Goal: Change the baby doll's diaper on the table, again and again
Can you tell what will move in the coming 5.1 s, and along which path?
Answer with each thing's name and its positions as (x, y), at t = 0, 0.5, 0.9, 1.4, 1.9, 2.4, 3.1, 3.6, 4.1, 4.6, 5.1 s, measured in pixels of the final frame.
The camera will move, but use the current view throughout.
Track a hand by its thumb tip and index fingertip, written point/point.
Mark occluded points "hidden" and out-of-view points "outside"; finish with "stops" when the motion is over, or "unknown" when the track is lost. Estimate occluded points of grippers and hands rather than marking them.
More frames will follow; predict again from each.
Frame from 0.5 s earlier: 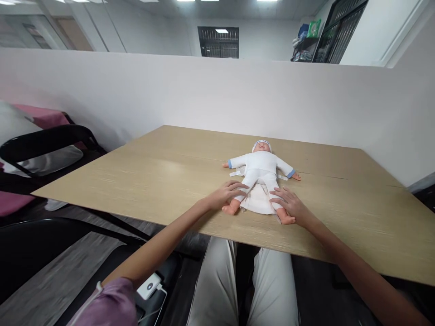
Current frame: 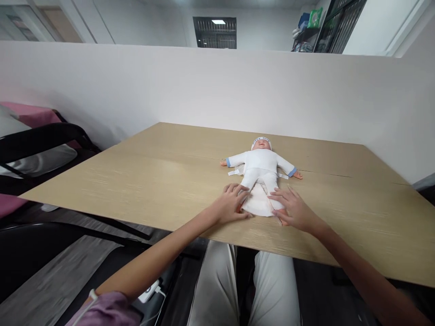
white disposable diaper: (258, 199) (260, 185) (259, 169) (257, 177) (259, 180) (260, 183) (258, 182) (259, 180) (257, 179) (254, 181) (254, 181)
left hand: (251, 215)/(251, 196) (249, 184)/(248, 187) (252, 154)/(249, 159) (247, 166)/(246, 172) (248, 168)/(243, 169) (274, 170)/(273, 168) (269, 181)/(269, 169) (272, 179)/(269, 170) (236, 176)/(238, 172) (231, 182)/(225, 182) (232, 173)/(224, 180)
right hand: (274, 211)/(268, 199) (275, 189)/(271, 190) (270, 158)/(268, 163) (270, 168)/(270, 173) (281, 182)/(284, 186) (280, 187)/(286, 192) (263, 170)/(270, 176) (273, 180)/(269, 171) (271, 183)/(265, 171) (246, 172)/(253, 174) (246, 175)/(252, 174)

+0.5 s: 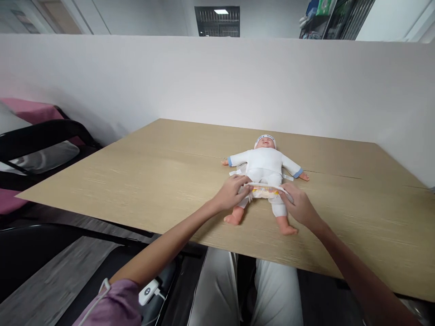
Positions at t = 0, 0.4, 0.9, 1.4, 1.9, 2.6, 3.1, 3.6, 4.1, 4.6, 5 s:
white disposable diaper: (264, 190) (262, 171) (261, 181) (263, 183) (264, 186) (262, 185) (263, 183) (260, 182) stops
left hand: (252, 187)/(251, 190) (255, 154)/(252, 159) (249, 167)/(249, 173) (251, 169)/(246, 170) (279, 172)/(278, 170) (273, 183)/(273, 170) (277, 182)/(273, 171) (238, 177)/(240, 173) (233, 183)/(227, 183) (233, 174)/(225, 181) (257, 166)/(251, 175)
right hand: (280, 192)/(275, 193) (275, 159)/(272, 163) (274, 170)/(274, 174) (286, 184)/(289, 187) (284, 188)/(291, 194) (267, 171)/(274, 178) (277, 183)/(274, 173) (275, 186)/(269, 173) (248, 174)/(256, 176) stops

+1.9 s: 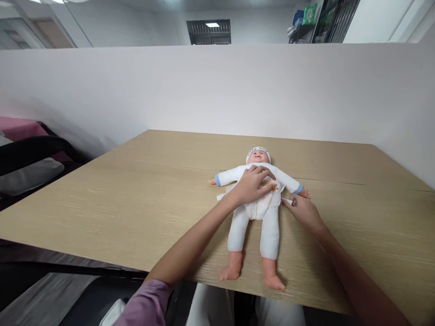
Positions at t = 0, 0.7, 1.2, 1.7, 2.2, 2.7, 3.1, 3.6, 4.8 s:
left hand: (275, 185)/(274, 182) (270, 196)/(269, 181) (274, 195)/(269, 183) (230, 192)/(234, 186) (226, 197)/(220, 198) (226, 189)/(217, 197) (250, 179)/(245, 190) (247, 185)/(245, 179) (251, 212)/(246, 214)
right hand: (283, 200)/(291, 207) (262, 184)/(271, 191) (274, 197)/(270, 186) (272, 201)/(265, 186) (242, 188)/(250, 190) (242, 190)/(250, 188) (242, 189)/(249, 190) (250, 181)/(253, 183) (259, 217)/(259, 214)

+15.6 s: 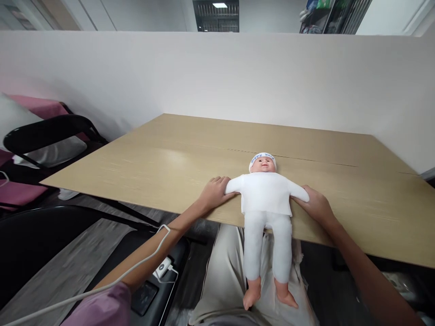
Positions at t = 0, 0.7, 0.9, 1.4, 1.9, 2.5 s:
baby doll in white outfit: (266, 208) (263, 167) (266, 164) stops
left hand: (239, 192)/(230, 187) (242, 157)/(234, 152) (241, 155)/(235, 151) (240, 156)/(235, 148) (240, 156)/(236, 149) (237, 153)/(233, 146)
right hand: (294, 195)/(298, 194) (284, 162)/(290, 163) (284, 158)/(289, 158) (283, 158)/(289, 153) (283, 159)/(289, 157) (288, 160)/(296, 152)

